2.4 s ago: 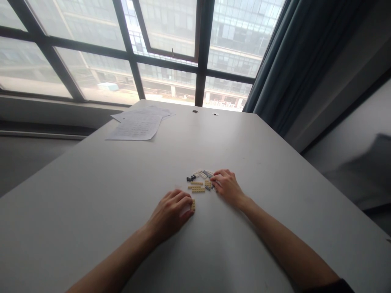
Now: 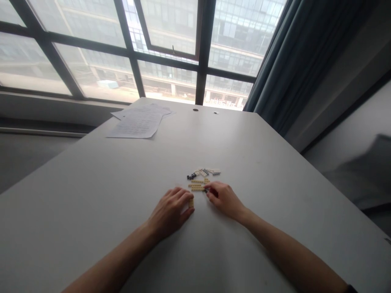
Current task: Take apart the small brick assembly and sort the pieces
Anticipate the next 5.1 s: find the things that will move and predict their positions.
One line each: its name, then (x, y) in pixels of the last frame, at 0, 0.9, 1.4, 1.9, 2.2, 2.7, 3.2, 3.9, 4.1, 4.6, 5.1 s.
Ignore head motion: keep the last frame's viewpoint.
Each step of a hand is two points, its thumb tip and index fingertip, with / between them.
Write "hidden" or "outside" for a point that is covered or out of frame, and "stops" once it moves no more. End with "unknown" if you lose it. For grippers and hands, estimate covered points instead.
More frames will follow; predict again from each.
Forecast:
tan and gray brick block: (191, 203) (191, 203) (191, 203) (191, 203) (191, 202) (190, 193) (192, 204) stops
narrow gray studded brick: (207, 190) (209, 195) (206, 199) (203, 202) (203, 198) (207, 193) (200, 204) (197, 204) stops
left hand: (191, 207)/(194, 202) (191, 207)/(193, 202) (191, 207)/(193, 201) (193, 208)/(193, 197) (193, 207)/(193, 198) (189, 196)/(190, 191) (193, 210)/(195, 199) stops
right hand: (209, 193)/(204, 188) (213, 199)/(206, 194) (210, 205)/(202, 196) (205, 209)/(200, 195) (205, 204)/(202, 194) (210, 194)/(206, 190) (201, 212)/(198, 197) (199, 213)/(197, 199) (198, 212)/(196, 200) (200, 209)/(197, 198) (201, 207)/(198, 206)

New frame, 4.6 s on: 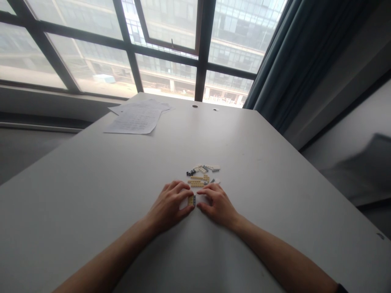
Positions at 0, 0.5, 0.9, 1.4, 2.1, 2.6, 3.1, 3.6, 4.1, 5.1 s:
gray wedge brick: (205, 169) (205, 169) (205, 169) (205, 169) (205, 169) (205, 169) (205, 169) (205, 169) (205, 169) (195, 187)
left hand: (192, 205)/(194, 197) (192, 206)/(194, 196) (193, 205)/(195, 197) (192, 205)/(194, 197) (192, 205)/(194, 197) (192, 205)/(194, 197) (192, 205)/(194, 196) (191, 199)/(190, 191) (186, 193)/(187, 189) (188, 195)/(192, 186)
right hand: (199, 205)/(196, 194) (200, 202)/(197, 202) (198, 205)/(196, 205) (198, 206)/(196, 205) (202, 200)/(200, 198) (214, 187)/(212, 183) (217, 185)/(214, 180) (216, 182)/(214, 176) (211, 170)/(203, 163) (200, 185)/(193, 187)

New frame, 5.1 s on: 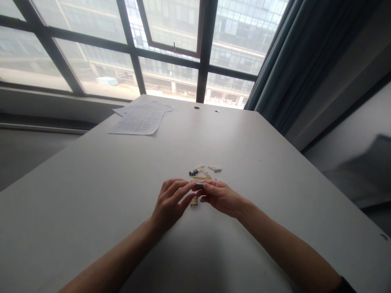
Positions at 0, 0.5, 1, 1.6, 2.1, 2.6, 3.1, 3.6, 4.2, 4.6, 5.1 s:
gray wedge brick: (199, 186) (196, 192) (198, 190) (197, 191) (197, 191) (195, 192) (202, 199) (201, 201) (204, 200) stops
left hand: (191, 194)/(195, 185) (191, 193)/(193, 191) (192, 196)/(196, 193) (195, 198)/(197, 190) (195, 198)/(195, 190) (195, 198)/(196, 190) (202, 204)/(203, 194) (200, 207)/(202, 192) (196, 204)/(198, 195) (192, 203)/(194, 194) (193, 206)/(194, 193)
right hand: (204, 184)/(197, 186) (197, 195)/(194, 191) (195, 196)/(197, 188) (195, 198)/(195, 186) (195, 200)/(196, 189) (195, 196)/(194, 190) (212, 192)/(210, 187) (211, 205)/(205, 200) stops

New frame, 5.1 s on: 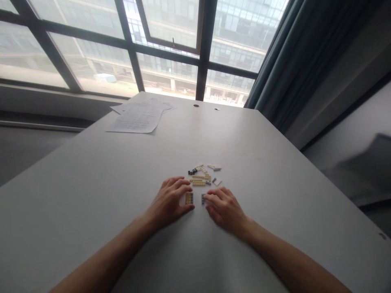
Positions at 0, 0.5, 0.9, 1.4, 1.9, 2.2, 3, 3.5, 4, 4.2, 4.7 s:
left hand: (192, 205)/(192, 192) (191, 205)/(190, 194) (191, 205)/(191, 194) (192, 206)/(192, 193) (192, 206)/(189, 195) (192, 206)/(190, 194) (193, 206)/(189, 195) (195, 208)/(196, 192) (202, 224)/(206, 206) (200, 218)/(204, 202) (187, 197)/(195, 188)
right hand: (208, 207)/(203, 199) (196, 217)/(193, 200) (200, 213)/(197, 195) (200, 215)/(196, 198) (195, 220)/(193, 198) (195, 220)/(193, 199) (206, 204)/(203, 193) (206, 202)/(204, 190) (222, 180)/(220, 173) (222, 177)/(218, 172) (221, 177)/(215, 170)

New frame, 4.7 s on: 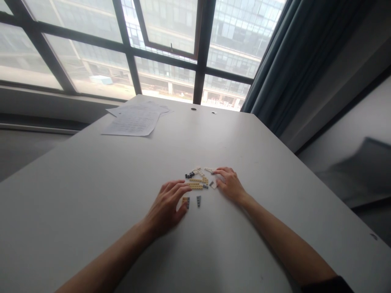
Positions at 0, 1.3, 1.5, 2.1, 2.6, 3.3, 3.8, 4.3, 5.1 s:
left hand: (184, 201)/(192, 192) (179, 190)/(183, 187) (179, 190)/(183, 186) (180, 190)/(183, 187) (181, 190)/(183, 187) (182, 191)/(184, 187) (181, 191)/(184, 188) (182, 192)/(185, 189) (181, 196)/(186, 192)
right hand: (219, 180)/(213, 173) (212, 174)/(207, 172) (218, 173)/(212, 171) (219, 176)/(215, 174) (217, 171)/(209, 169) (220, 175)/(215, 173) (219, 179)/(214, 178) (219, 179)/(214, 177) (223, 180)/(216, 178)

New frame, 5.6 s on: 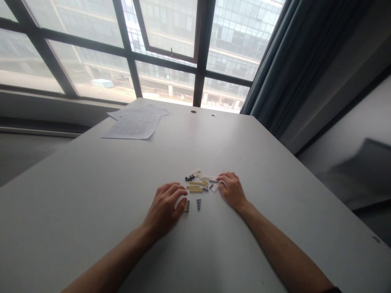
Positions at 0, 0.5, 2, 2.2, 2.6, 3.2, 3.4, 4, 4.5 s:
white wedge brick: (206, 177) (206, 177) (206, 201) (205, 202) (205, 204) stops
long thin tan plate: (193, 187) (193, 187) (193, 187) (193, 187) (193, 187) (193, 187) (193, 187) (194, 187) (185, 190)
left hand: (184, 199)/(188, 196) (186, 200)/(187, 198) (195, 219)/(201, 211) (196, 219)/(201, 211) (195, 220)/(201, 212) (195, 220)/(201, 212) (194, 216)/(201, 209) (179, 193)/(189, 186) (179, 190)/(180, 190)
right hand: (222, 183)/(216, 181) (223, 183)/(216, 180) (208, 201)/(206, 197) (207, 203)/(205, 200) (211, 204)/(205, 202) (207, 207)/(203, 207) (209, 205)/(205, 204) (218, 192)/(214, 191) (216, 193)/(213, 191)

